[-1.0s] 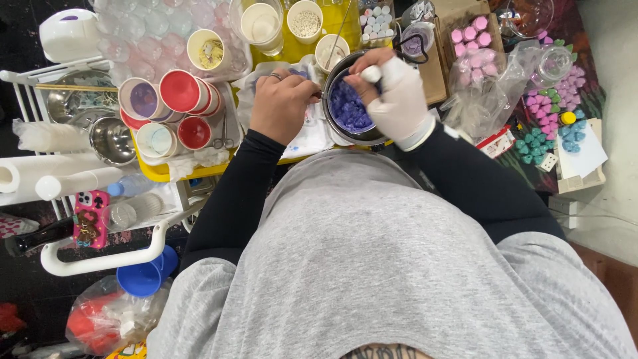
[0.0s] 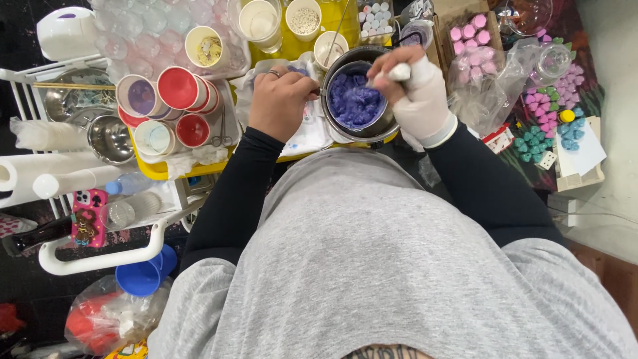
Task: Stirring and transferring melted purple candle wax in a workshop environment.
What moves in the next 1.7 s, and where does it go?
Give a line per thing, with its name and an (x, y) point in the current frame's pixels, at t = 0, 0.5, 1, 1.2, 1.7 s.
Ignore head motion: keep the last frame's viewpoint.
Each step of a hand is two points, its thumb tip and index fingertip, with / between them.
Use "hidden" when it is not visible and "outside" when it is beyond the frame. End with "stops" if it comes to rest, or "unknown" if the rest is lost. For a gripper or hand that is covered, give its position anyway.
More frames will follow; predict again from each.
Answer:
white-handled stirring utensil: (392, 77) (356, 83) (358, 79) (348, 114) (365, 117)
right hand: (369, 87)/(380, 75) (336, 83)/(348, 74) (344, 77)/(349, 69) (342, 109)/(338, 104) (346, 125)/(348, 114)

